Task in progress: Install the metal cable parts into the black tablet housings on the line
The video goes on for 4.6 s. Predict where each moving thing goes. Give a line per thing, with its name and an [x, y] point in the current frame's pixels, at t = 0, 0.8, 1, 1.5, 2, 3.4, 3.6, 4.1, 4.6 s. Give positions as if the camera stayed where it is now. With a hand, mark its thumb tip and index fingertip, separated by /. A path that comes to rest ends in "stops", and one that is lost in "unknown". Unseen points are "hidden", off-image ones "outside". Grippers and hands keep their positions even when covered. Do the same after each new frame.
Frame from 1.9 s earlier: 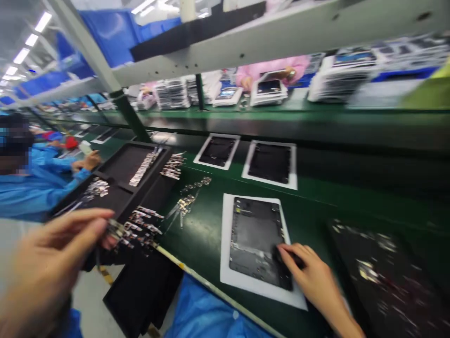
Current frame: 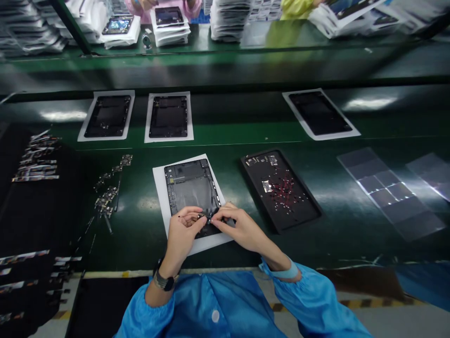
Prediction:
left hand: [208, 218]/[202, 212] [212, 220]/[209, 216] [212, 221]/[208, 218] [214, 221]/[209, 218] [213, 222]/[209, 219] [208, 222]/[207, 210] [208, 221]/[207, 210] [208, 222]/[206, 210] [204, 221]/[202, 209]

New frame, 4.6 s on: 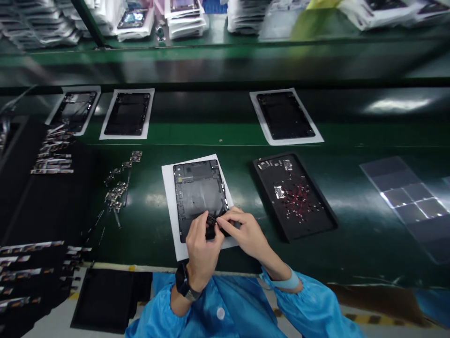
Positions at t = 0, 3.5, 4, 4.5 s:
flex cable with metal connector board: hidden outside [3, 253] [150, 238]
left hand: [213, 224]/[211, 211] outside unknown

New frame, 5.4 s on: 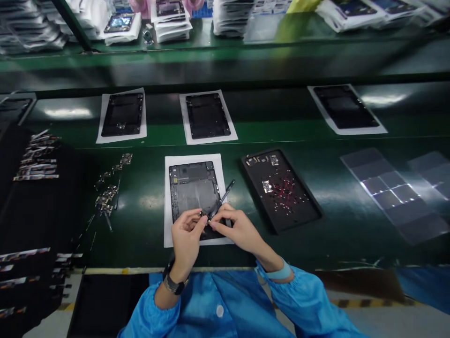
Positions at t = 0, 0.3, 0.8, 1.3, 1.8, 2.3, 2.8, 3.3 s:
left hand: [207, 215]/[201, 211] [207, 216]/[202, 206] [206, 216]/[203, 209] [209, 216]/[204, 209] [209, 216]/[205, 209] [209, 219]/[209, 203] [207, 220]/[208, 204] [202, 220]/[199, 212]
right hand: [209, 220]/[210, 227] [210, 221]/[212, 229] [211, 220]/[212, 229] [211, 221]/[214, 231] [211, 220]/[213, 228] [215, 215]/[213, 224] [214, 217]/[212, 225] [220, 206]/[214, 211]

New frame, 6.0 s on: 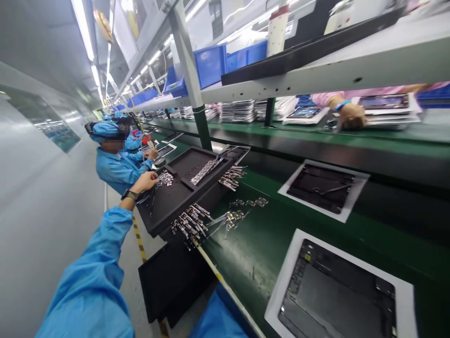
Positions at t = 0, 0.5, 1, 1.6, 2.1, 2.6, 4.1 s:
flex cable with metal connector board: [156, 178] [159, 186] [239, 261] [364, 334] outside outside outside
left hand: [161, 179]/[159, 179] [156, 173]/[153, 172] [250, 258]/[233, 249] outside/[347, 324] outside outside outside

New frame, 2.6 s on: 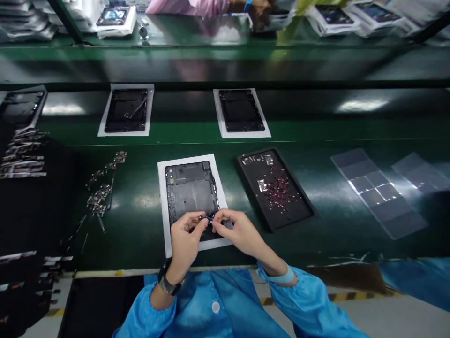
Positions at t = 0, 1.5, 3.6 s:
black tablet housing on white sheet: [240, 110] [240, 110] [208, 108]
flex cable with metal connector board: [212, 208] [211, 208] [139, 109]
left hand: [207, 218]/[205, 214] [206, 221]/[207, 207] [187, 159]/[186, 158]
right hand: [213, 221]/[213, 227] [214, 217]/[212, 225] [224, 115]/[226, 126]

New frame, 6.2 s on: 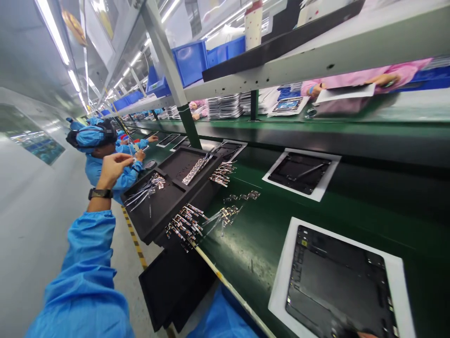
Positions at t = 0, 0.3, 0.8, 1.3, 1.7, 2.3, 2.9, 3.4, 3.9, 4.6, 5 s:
flex cable with metal connector board: [137, 154] [184, 185] [332, 282] [348, 288] [342, 288] [357, 294] [367, 304] [376, 327] [371, 323] [370, 329] [373, 329]

